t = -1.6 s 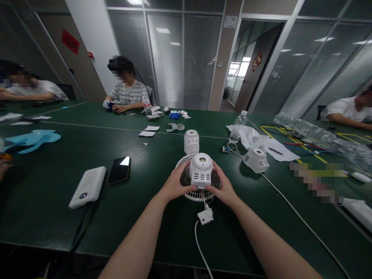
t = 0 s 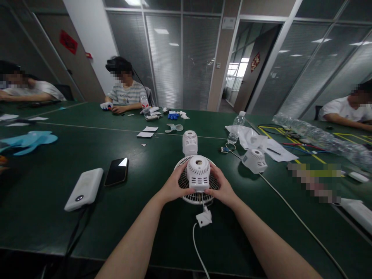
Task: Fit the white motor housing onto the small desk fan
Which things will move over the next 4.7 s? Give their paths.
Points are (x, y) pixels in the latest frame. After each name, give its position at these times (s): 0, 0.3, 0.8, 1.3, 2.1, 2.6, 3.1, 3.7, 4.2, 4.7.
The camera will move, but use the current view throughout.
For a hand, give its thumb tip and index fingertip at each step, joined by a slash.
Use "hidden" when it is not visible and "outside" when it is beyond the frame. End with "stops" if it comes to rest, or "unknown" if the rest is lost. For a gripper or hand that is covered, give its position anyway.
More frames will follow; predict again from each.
left hand: (193, 190)/(188, 161) (195, 193)/(189, 161) (194, 190)/(189, 160) (195, 191)/(189, 160) (192, 182)/(189, 166) (187, 174)/(189, 173) (192, 186)/(186, 161) (193, 186)/(189, 163) (192, 187)/(188, 161) (191, 182)/(186, 163)
right hand: (205, 190)/(210, 163) (205, 191)/(210, 162) (204, 188)/(208, 163) (204, 187)/(208, 163) (219, 176)/(216, 166) (207, 183)/(214, 165) (205, 186)/(209, 164) (205, 187)/(210, 163) (206, 189)/(210, 165) (208, 183)/(213, 164)

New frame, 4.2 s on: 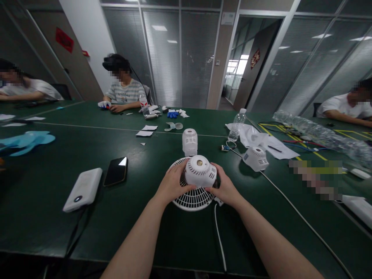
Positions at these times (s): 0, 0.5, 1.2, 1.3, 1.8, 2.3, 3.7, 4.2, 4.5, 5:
small white desk fan with motor housing: (196, 178) (199, 175) (198, 176) (198, 176) (198, 175) (196, 173) (201, 175) (201, 174) (200, 172) (200, 170)
left hand: (193, 186)/(189, 159) (192, 181)/(187, 161) (185, 174)/(181, 158) (184, 173)/(180, 158) (185, 173)/(184, 170) (192, 179)/(188, 161) (194, 185)/(189, 162) (194, 185)/(190, 167) (194, 182)/(189, 167) (193, 184)/(189, 173)
right hand: (208, 187)/(211, 163) (210, 182)/(214, 163) (216, 179)/(212, 169) (215, 180)/(211, 169) (209, 182)/(207, 167) (204, 183)/(210, 165) (208, 178)/(211, 161) (208, 177)/(211, 161) (209, 176)/(212, 162) (211, 176)/(210, 165)

